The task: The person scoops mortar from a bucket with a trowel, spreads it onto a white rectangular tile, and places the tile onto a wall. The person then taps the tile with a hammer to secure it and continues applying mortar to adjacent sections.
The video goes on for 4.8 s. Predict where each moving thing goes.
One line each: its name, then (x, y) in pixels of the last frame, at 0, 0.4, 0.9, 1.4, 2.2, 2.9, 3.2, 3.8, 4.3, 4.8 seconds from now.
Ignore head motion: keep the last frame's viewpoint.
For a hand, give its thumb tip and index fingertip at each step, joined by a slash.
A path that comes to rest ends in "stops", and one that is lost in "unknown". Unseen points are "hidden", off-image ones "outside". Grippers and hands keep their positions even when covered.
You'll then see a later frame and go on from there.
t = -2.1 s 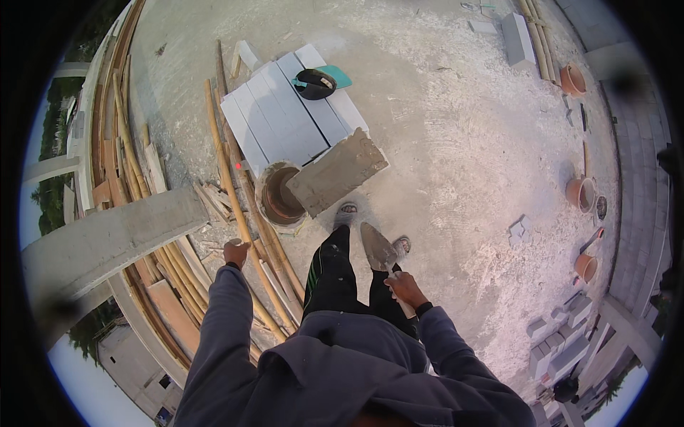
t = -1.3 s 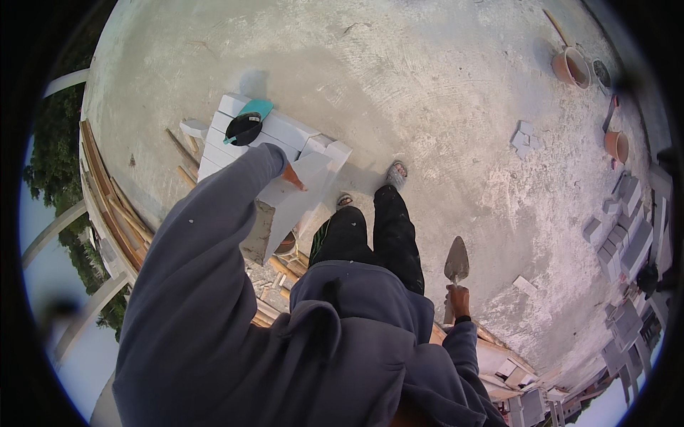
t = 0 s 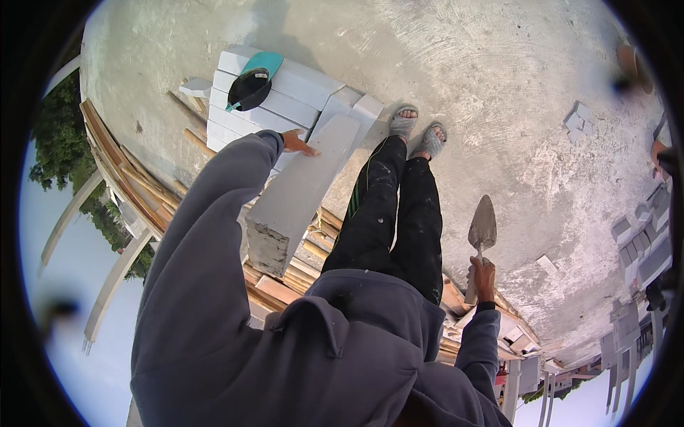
white concrete block with mortar: (301, 192) (302, 195) (330, 146) (364, 94) hidden hidden hidden hidden hidden hidden
pointed steel trowel: (480, 246) (471, 226) (475, 222) (514, 245) (646, 164) hidden hidden hidden hidden hidden
left hand: (317, 148)/(299, 130) (338, 162)/(321, 131) (325, 177)/(312, 138) (343, 140)/(322, 92) unknown
right hand: (473, 258)/(473, 264) (464, 243)/(462, 251) (459, 240)/(458, 233) (501, 250)/(501, 252) (646, 170)/(642, 173) unknown

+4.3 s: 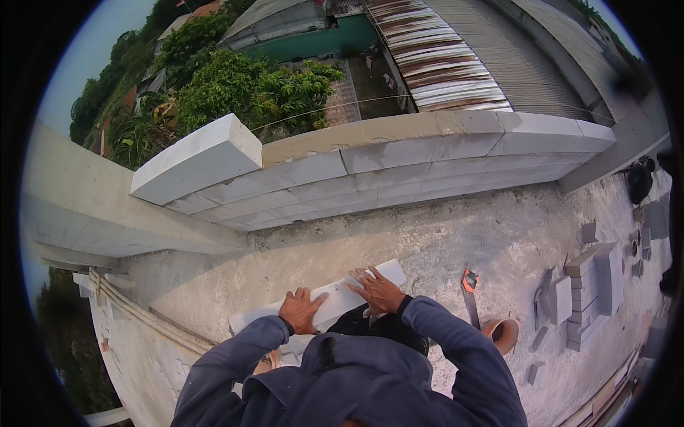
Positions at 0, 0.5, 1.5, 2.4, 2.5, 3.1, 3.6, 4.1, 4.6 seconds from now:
white concrete block with mortar: (324, 302) (357, 233) (347, 50) (346, 104) (347, 104) (347, 112) (352, 109) (346, 109) (346, 110)
left hand: (315, 329)/(325, 296) (351, 249)/(382, 215) (328, 40)/outside (319, 128)/(342, 81) (319, 128)/(342, 82) (318, 134)/(342, 89) (317, 137)/(339, 92) stops
right hand: (366, 316)/(344, 282) (412, 254)/(388, 220) (454, 43)/(405, 1) (404, 117)/(366, 82) (403, 117)/(365, 83) (400, 124)/(361, 91) (392, 125)/(356, 92) stops

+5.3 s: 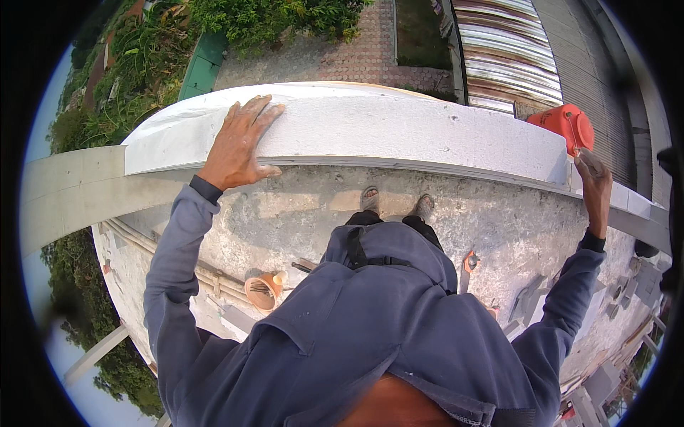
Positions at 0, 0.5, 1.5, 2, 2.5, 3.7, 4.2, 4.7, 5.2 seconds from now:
white concrete block with mortar: (411, 133) (404, 136) (426, 140) (449, 139) (457, 141) stops
wooden-handled hatchet hammer: hidden hidden hidden hidden hidden (347, 291) (349, 301) (400, 323) (564, 291)
left hand: (275, 170)/(282, 108) (266, 162)/(272, 106) (254, 157)/(262, 105) (262, 162)/(264, 104) (435, 227)/(441, 226) (308, 212)/(303, 204) (346, 229)/(342, 221) (458, 251)/(482, 243) (462, 164)/(509, 127)
right hand: (579, 159)/(584, 150) (568, 159)/(572, 153) (558, 159)/(565, 154) (563, 151)/(572, 150) (481, 261)/(480, 262) (348, 292)/(340, 297) (347, 301)/(341, 303) (406, 316)/(405, 316) (578, 283)/(573, 281)

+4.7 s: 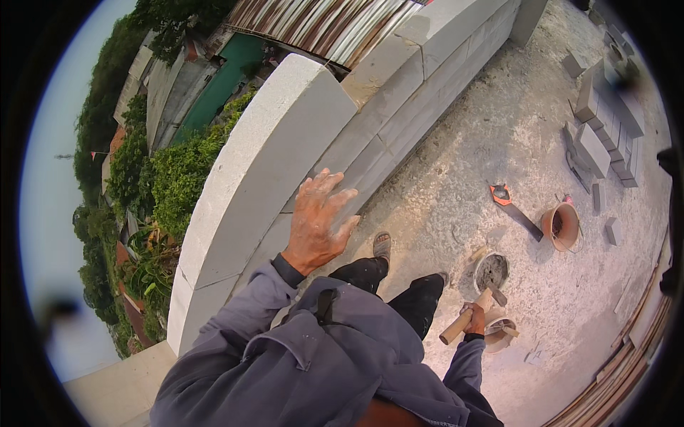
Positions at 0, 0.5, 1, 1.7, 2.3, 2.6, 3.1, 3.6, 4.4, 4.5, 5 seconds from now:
wooden-handled hatchet hammer: (472, 313) (540, 105) (400, 106) (411, 106) (432, 70) (299, 121) (190, 232) (204, 245) (252, 141) (285, 124) (357, 127)
left hand: (352, 222)/(350, 195) (269, 175)/(251, 121) (268, 174)/(251, 122) (267, 173)/(252, 121) (222, 189)/(197, 165) (190, 260)/(188, 253) (192, 262)/(190, 255) (194, 262)/(192, 255) (192, 266)/(179, 252) (202, 269)/(179, 247) (226, 269)/(213, 245)
right hand: (471, 302)/(471, 304) (536, 78)/(534, 85) (377, 101)/(372, 86) (396, 108)/(396, 91) (417, 93)/(427, 61) (295, 144)/(300, 98) (215, 242)/(176, 226) (232, 250)/(194, 236) (266, 175)/(249, 128) (289, 159)/(288, 110) (349, 156)/(367, 116)

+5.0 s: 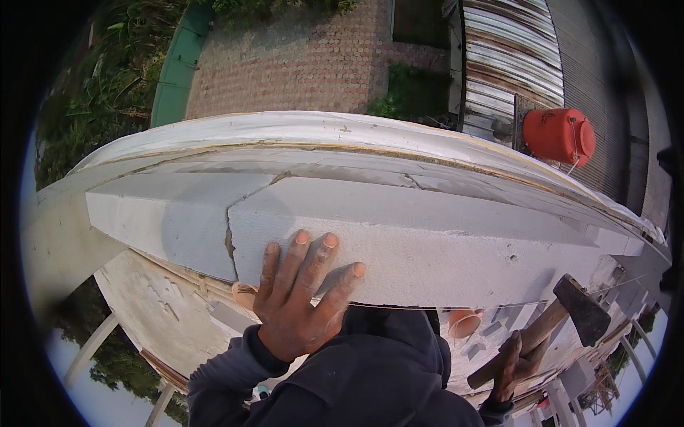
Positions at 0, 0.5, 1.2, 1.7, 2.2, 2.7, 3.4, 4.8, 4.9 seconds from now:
wooden-handled hatchet hammer: (538, 331) (514, 316) (518, 295) (519, 247) (493, 239) (419, 299) (343, 297) (344, 309) (344, 309)
left hand: (334, 295)/(355, 269) (329, 288)/(348, 265) (408, 277)/(473, 240) (401, 273)/(467, 237) (399, 270)/(464, 231) (447, 326)/(486, 322) (302, 298)/(298, 290) (407, 244)/(406, 245) (412, 256)/(411, 256)
right hand: (519, 334)/(543, 326) (510, 329)/(526, 323) (544, 314)/(543, 316) (544, 291)/(546, 284) (529, 292)/(529, 283) (446, 326)/(443, 327) (364, 328)/(362, 326) (382, 347)/(379, 346) (380, 351)/(378, 350)

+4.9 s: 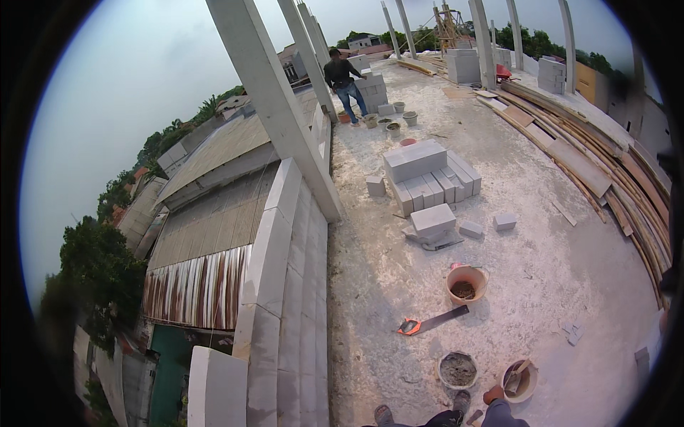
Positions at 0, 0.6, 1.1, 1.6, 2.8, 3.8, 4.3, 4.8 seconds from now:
pointed steel trowel: (517, 375) (517, 375) (517, 375) (517, 375) (442, 408) (283, 370) (278, 384) (278, 419)
left hand: (317, 424)/(319, 425) outside outside outside outside outside outside outside
right hand: (487, 394)/(492, 392) (532, 375)/(543, 363) (532, 369)/(540, 365) (534, 361)/(540, 356) (440, 426)/(438, 426) (287, 395)/(297, 391) (286, 410)/(295, 405) outside

